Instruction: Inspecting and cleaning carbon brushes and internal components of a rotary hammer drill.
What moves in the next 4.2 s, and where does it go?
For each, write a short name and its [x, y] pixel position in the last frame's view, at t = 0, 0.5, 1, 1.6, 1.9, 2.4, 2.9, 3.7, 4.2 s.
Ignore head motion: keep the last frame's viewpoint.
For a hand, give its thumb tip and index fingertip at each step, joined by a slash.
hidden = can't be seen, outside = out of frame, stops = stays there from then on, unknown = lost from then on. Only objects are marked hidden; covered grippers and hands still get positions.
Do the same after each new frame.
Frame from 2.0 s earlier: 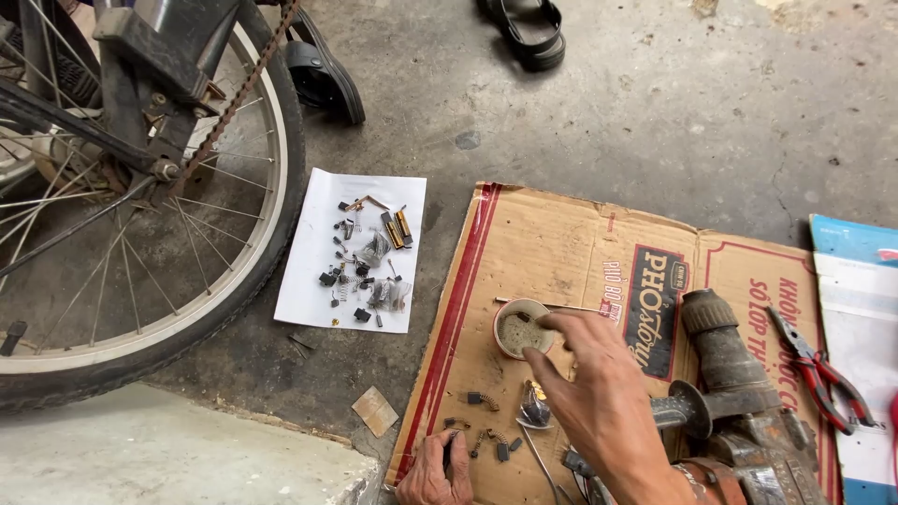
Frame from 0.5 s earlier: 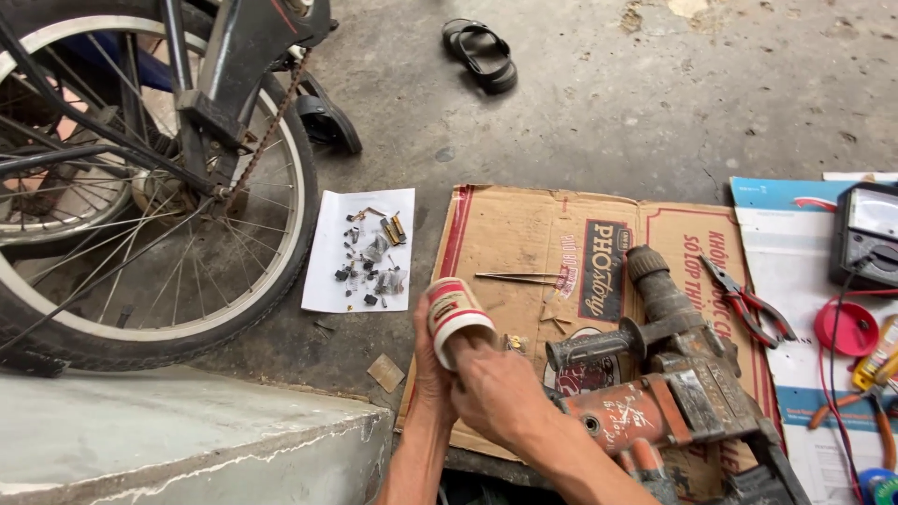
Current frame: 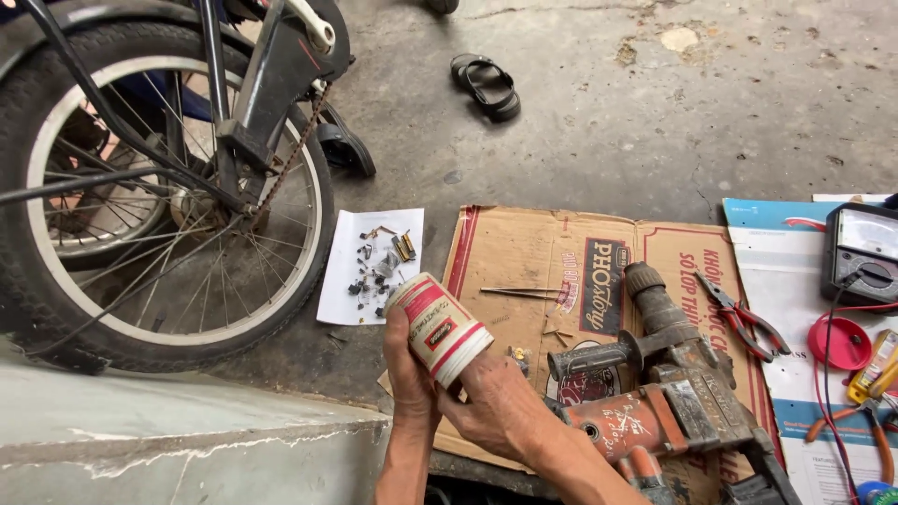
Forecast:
white plastic jar with red label: [441, 331] [416, 341] [420, 330] [447, 300] [455, 292] [448, 302] stops
small metal coil spring: hidden hidden hidden [510, 301] [511, 293] [541, 305] [627, 388] outside outside
left hand: [396, 315]/[427, 323] [368, 329]/[402, 337] [382, 315]/[414, 303] [420, 288]/[454, 304] [435, 278]/[459, 301] [409, 322]/[408, 339] [459, 394]/[452, 374] outside outside
right hand: [444, 395]/[439, 377] [429, 408]/[420, 387] [437, 392]/[420, 364] [519, 296]/[512, 303] [522, 291]/[512, 293] [551, 307]/[547, 311] [653, 399]/[641, 389] outside outside

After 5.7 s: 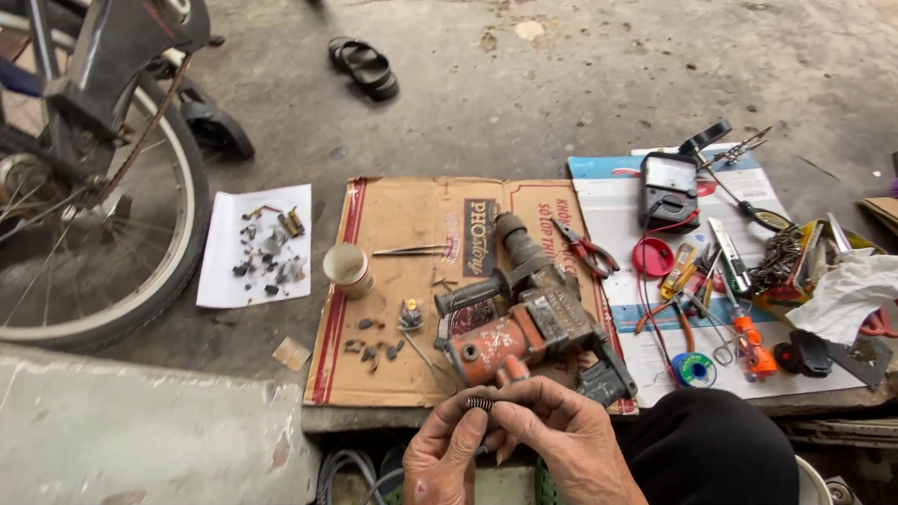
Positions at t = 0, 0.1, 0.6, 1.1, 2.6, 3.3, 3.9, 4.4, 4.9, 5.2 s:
small metal coil spring: [478, 404] [473, 385] [426, 320] [417, 333] [411, 429] [431, 447] [444, 426] [444, 427] [454, 441] [487, 458]
red-handled long-nose pliers: [582, 248] [582, 248] [577, 245] hidden [528, 480] [537, 478] [517, 437] [540, 453] [549, 481] [591, 475]
left hand: [476, 419]/[487, 397] [462, 396]/[471, 376] [410, 328]/[422, 321] [411, 348]/[413, 326] [405, 456]/[410, 413] [414, 454]/[432, 437] [430, 412]/[437, 410] [421, 426]/[446, 397] [429, 439]/[449, 405] [470, 460]/[463, 479]
right hand: [505, 412]/[493, 410] [506, 396]/[494, 386] [568, 260]/[588, 247] [670, 260]/[656, 284] outside outside [562, 449]/[557, 438] [547, 494]/[543, 471] outside outside

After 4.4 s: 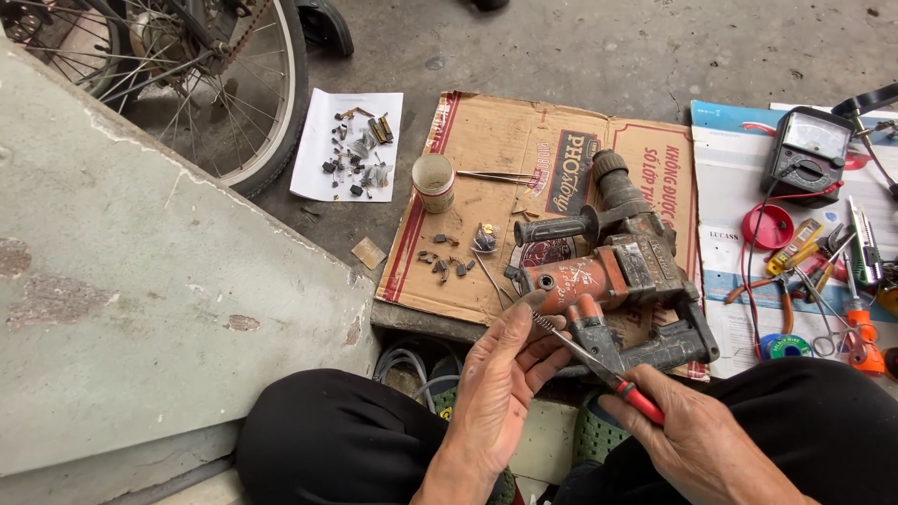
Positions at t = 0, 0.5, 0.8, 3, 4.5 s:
small metal coil spring: [542, 323] [552, 334] [587, 352] [625, 328] [624, 314]
red-handled long-nose pliers: [612, 380] [623, 402] [670, 403] [632, 423] [650, 410]
left hand: [522, 316]/[545, 299] [532, 326]/[550, 304] [572, 348]/[557, 367] [614, 331]/[636, 333] [615, 321]/[638, 317]
right hand: [615, 414]/[613, 395] [624, 424]/[634, 463] [666, 433]/[694, 473] [632, 454]/[607, 456] [650, 438]/[610, 446]

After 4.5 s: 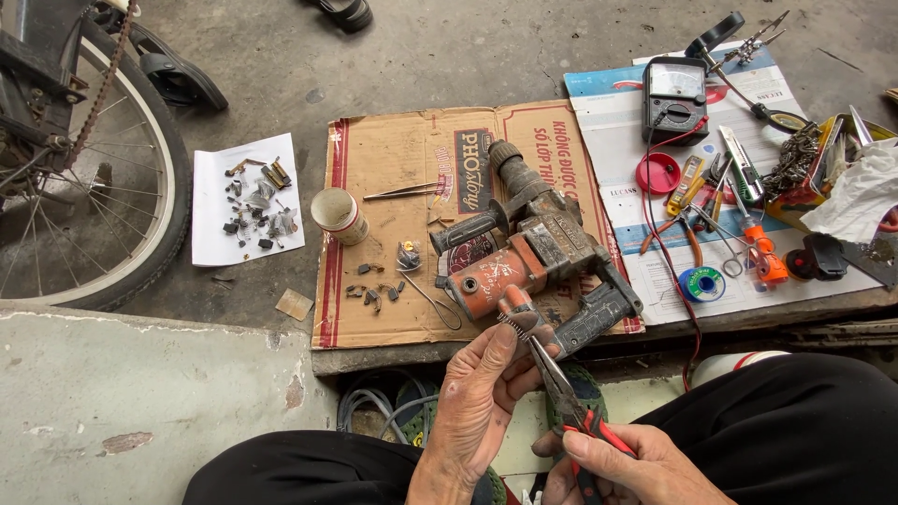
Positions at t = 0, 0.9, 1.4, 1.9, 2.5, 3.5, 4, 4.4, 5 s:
small metal coil spring: [514, 325] [532, 340] [533, 340] [532, 341] [535, 358] [479, 335] [435, 286] [447, 285] [453, 286]
red-handled long-nose pliers: [572, 407] [593, 398] [593, 366] [601, 381] [600, 419] [566, 389] [574, 207] [569, 212] [567, 222]
left hand: [504, 337]/[530, 324] [518, 338]/[532, 336] [525, 329]/[531, 333] [528, 328]/[538, 334] [516, 356]/[531, 341] [466, 342]/[469, 323] [438, 297]/[432, 286] [451, 292]/[447, 279] [456, 296]/[455, 282]
right hand: [575, 438]/[545, 454] [593, 438]/[592, 417] [629, 380]/[635, 362] [608, 407]/[630, 404] [600, 443]/[601, 487] [570, 423]/[570, 445] [553, 224]/[549, 257] [552, 233]/[551, 252] [553, 240]/[554, 261]

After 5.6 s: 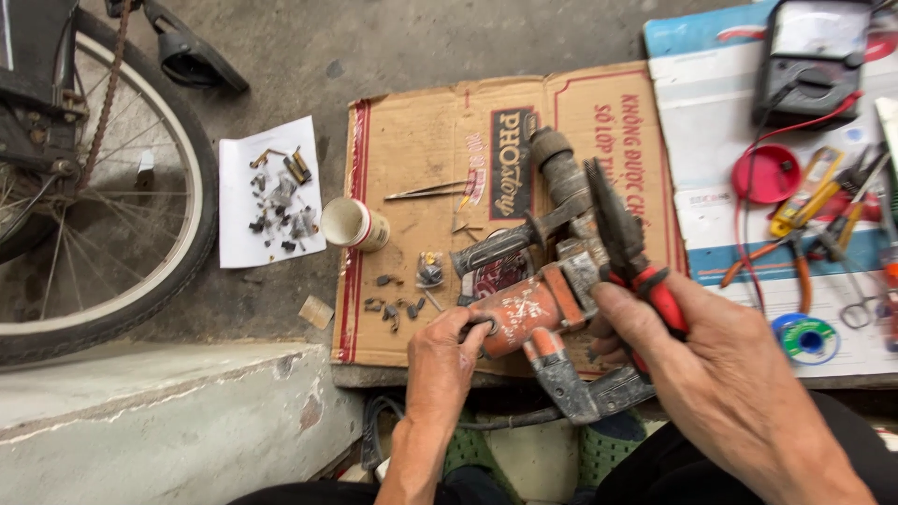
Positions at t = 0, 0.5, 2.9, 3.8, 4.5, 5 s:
small metal coil spring: [474, 325] [470, 308] [604, 290] [739, 231] [727, 233] [719, 230]
red-handled long-nose pliers: [634, 269] [648, 269] [757, 201] stops
small metal brush end cap: [780, 168] hidden [836, 145] [770, 220] [757, 222] [754, 217]
left hand: [484, 333]/[483, 317] [465, 322]/[454, 314] [591, 291]/[611, 285] [743, 251]/[745, 222] [731, 251]/[727, 224] [712, 251]/[705, 219]
right hand: [613, 309]/[612, 335] [641, 303]/[637, 298] [818, 163]/[825, 182] [770, 233]/[747, 248] [759, 235]/[734, 251] [749, 228]/[722, 247]

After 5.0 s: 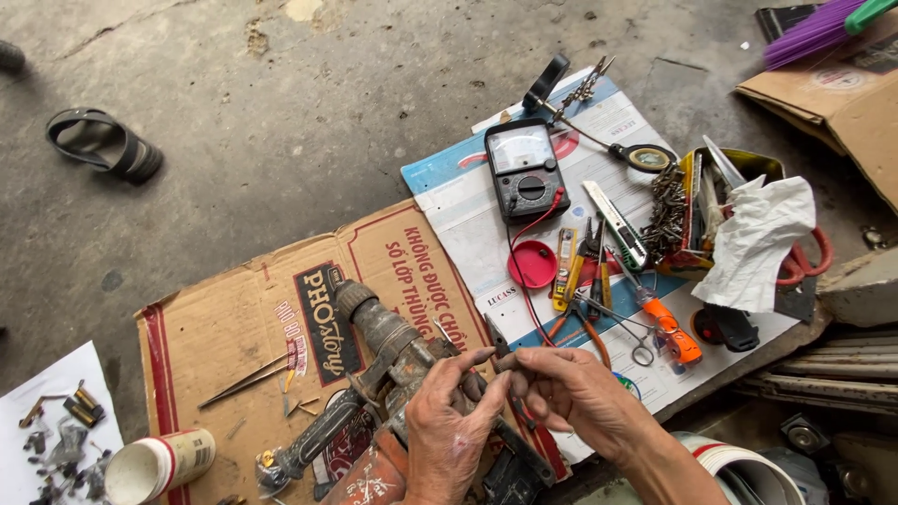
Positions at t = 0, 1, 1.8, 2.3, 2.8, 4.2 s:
small metal coil spring: [502, 363] [475, 373] [503, 408] [500, 404] [495, 399] outside
small metal brush end cap: [514, 358] [540, 286] [511, 394] [509, 392] [506, 388] hidden
left hand: [503, 385]/[489, 355] [482, 388]/[475, 366] [515, 438]/[502, 392] [510, 438]/[500, 399] [505, 429]/[494, 398] outside
right hand: [526, 352]/[513, 374] [554, 294]/[545, 282] [525, 396]/[514, 367] [522, 399]/[512, 365] [515, 395]/[507, 366] outside

